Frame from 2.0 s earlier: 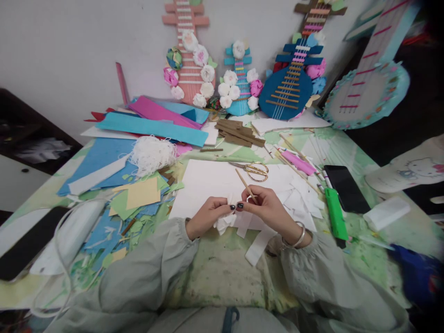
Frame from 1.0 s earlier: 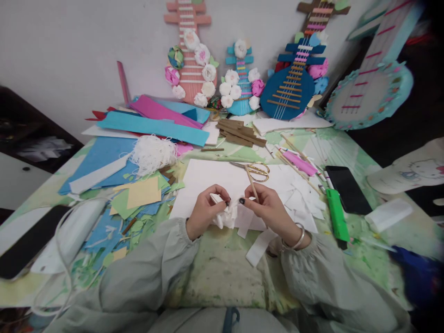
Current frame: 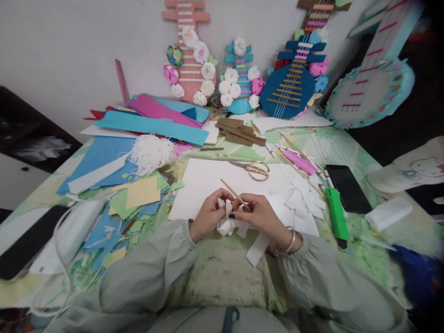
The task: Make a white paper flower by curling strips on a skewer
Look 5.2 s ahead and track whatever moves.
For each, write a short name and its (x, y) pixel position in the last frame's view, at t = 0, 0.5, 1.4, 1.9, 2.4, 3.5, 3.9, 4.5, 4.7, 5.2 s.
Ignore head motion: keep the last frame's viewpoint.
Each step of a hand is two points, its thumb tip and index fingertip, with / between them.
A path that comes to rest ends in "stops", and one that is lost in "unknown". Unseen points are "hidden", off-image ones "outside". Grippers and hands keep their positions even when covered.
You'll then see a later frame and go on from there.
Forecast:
white paper flower: (226, 221) (231, 217) (240, 225) (239, 229) (237, 238) (233, 241) stops
wooden skewer: (237, 196) (242, 189) (246, 192) (247, 205) (247, 217) (247, 221) (249, 219) (245, 215) stops
left hand: (234, 208)/(234, 202) (235, 203)/(228, 200) (239, 214)/(236, 209) (238, 221)/(234, 211) (239, 231)/(233, 218) (232, 233)/(229, 221) (233, 236)/(232, 221) (232, 242)/(230, 225) (232, 246)/(231, 228) (235, 239)/(228, 225)
right hand: (231, 215)/(234, 213) (235, 204)/(242, 205) (239, 208)/(243, 205) (238, 219)/(242, 210) (237, 229)/(242, 218) (236, 232)/(242, 222) (237, 231)/(241, 220) (236, 230)/(240, 224) stops

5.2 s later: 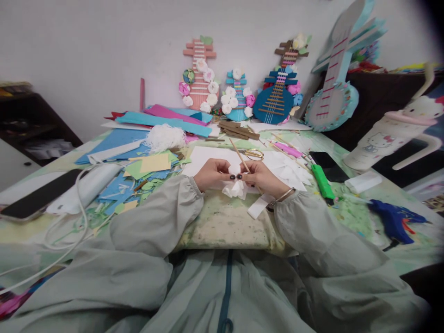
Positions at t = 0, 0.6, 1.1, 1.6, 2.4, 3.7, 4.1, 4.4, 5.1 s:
white paper flower: (235, 187) (238, 188) (239, 188) (237, 183) (235, 181) (232, 178) (235, 184) (234, 186) (228, 182)
left hand: (238, 180)/(232, 175) (238, 182)/(234, 177) (237, 184)/(234, 177) (238, 175)/(233, 172) (238, 172)/(234, 170) (235, 165)/(229, 164) (239, 175)/(234, 171) (241, 175)/(234, 171) (237, 168)/(232, 166)
right hand: (238, 178)/(241, 176) (239, 177)/(239, 174) (238, 180)/(240, 176) (241, 168)/(242, 172) (236, 174)/(238, 176) (236, 167)/(235, 169) (237, 176)/(241, 172) (238, 175)/(243, 172) (243, 161)/(240, 166)

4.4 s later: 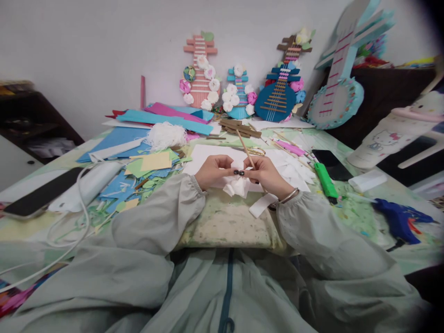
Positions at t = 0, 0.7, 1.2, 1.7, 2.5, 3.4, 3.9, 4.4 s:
wooden skewer: (250, 158) (249, 152) (243, 163) (240, 164) stops
left hand: (243, 174)/(235, 169) (239, 166)/(234, 164) (234, 169)/(236, 162) (238, 165)/(238, 163) (240, 165)/(239, 164) (242, 169)/(241, 168) stops
right hand: (239, 173)/(245, 171) (245, 160)/(241, 164) (252, 167)/(241, 161) (247, 165)/(238, 158) (245, 164)/(238, 159) (242, 165)/(251, 170) stops

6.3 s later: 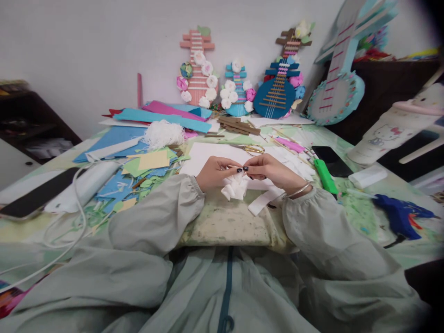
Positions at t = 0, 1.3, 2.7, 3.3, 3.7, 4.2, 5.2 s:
white paper flower: (236, 186) (242, 189) (238, 187) (238, 187) (237, 185) (235, 181) (234, 176)
left hand: (243, 169)/(243, 169) (240, 177)/(243, 176) (237, 174)/(238, 174) (235, 176)/(237, 176) (238, 177)/(237, 175) (234, 170)/(235, 171) (234, 168)/(236, 162)
right hand: (245, 170)/(244, 177) (245, 172)/(250, 174) (241, 171)/(246, 174) (238, 171)/(244, 174) (240, 171)/(246, 175) (239, 168)/(244, 169) (241, 165)/(243, 167)

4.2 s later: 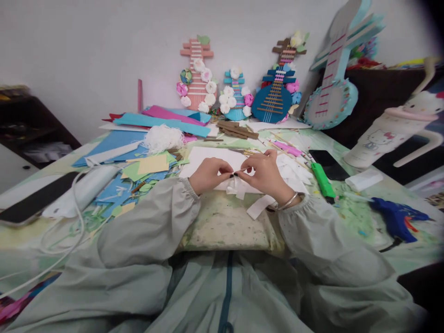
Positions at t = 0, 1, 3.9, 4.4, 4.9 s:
white paper flower: (234, 185) (233, 180) (224, 167) stops
wooden skewer: (239, 172) (239, 170) (224, 136) stops
left hand: (233, 174)/(234, 176) (232, 173)/(234, 167) (223, 160)/(215, 157) stops

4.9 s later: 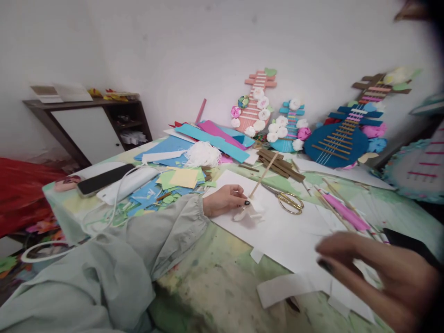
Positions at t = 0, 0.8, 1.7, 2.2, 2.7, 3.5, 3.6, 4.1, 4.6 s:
white paper flower: (250, 212) (255, 209) (254, 211) (251, 211) (252, 205) (251, 211) (250, 211) (252, 203) (253, 203)
wooden skewer: (262, 179) (263, 176) (273, 185) (273, 187) (289, 217) (278, 224) (278, 224) (276, 220) (276, 221)
left hand: (250, 203)/(242, 194) (252, 204)/(239, 196) (252, 209)/(237, 199) (251, 210)/(236, 199) (244, 210)/(239, 210) (246, 208)/(244, 216) (245, 208)/(243, 215) (248, 204)/(246, 211) (247, 203)/(246, 211)
right hand: (322, 253)/(319, 244) (275, 206)/(272, 213) (278, 205)/(272, 211) (277, 204)/(271, 208) (310, 200)/(283, 215) (297, 239)/(278, 227) (298, 240)/(277, 226) (295, 236)/(278, 222) (295, 237)/(278, 222)

